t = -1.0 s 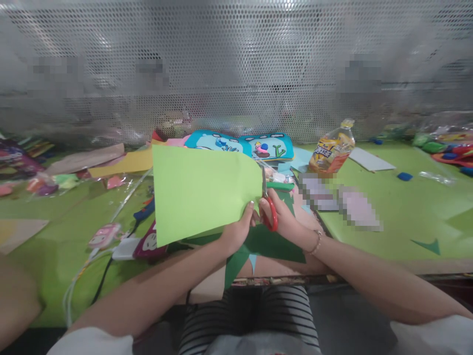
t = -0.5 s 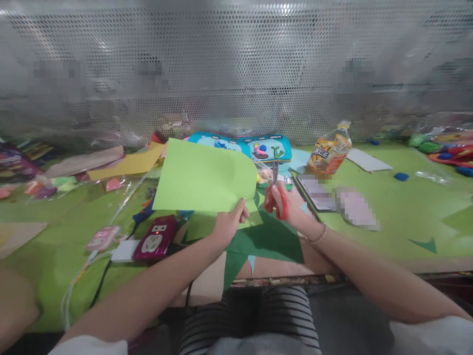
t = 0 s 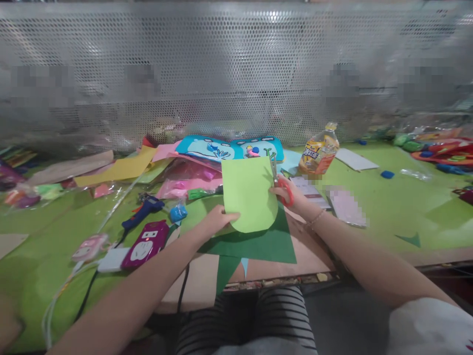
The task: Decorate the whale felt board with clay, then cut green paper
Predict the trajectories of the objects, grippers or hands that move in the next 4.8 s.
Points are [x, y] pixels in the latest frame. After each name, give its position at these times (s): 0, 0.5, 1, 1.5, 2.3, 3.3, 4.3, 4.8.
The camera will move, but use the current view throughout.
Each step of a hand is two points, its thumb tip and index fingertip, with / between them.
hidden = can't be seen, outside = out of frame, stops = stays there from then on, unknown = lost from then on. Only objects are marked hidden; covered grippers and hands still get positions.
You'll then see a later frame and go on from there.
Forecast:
light green paper sheet: [249, 193] [237, 202] [235, 201] [235, 202] [237, 203] [237, 203] [239, 207] [241, 208]
red-handled scissors: [280, 185] [274, 189] [272, 194] [272, 195] [273, 196] [273, 195] [274, 192] [277, 190]
left hand: [242, 216]/[234, 220] [223, 194]/[220, 194] [221, 192]/[217, 193] [222, 193]/[218, 194] [223, 193]/[219, 194] [223, 193]/[220, 196] [225, 196]/[220, 201] [227, 197]/[222, 202]
right hand: [268, 190]/[270, 183] [264, 193]/[268, 190] [263, 193]/[269, 197] [263, 193]/[270, 200] [263, 190]/[270, 201] [263, 191]/[270, 200] [264, 191]/[273, 198] [268, 194]/[278, 198]

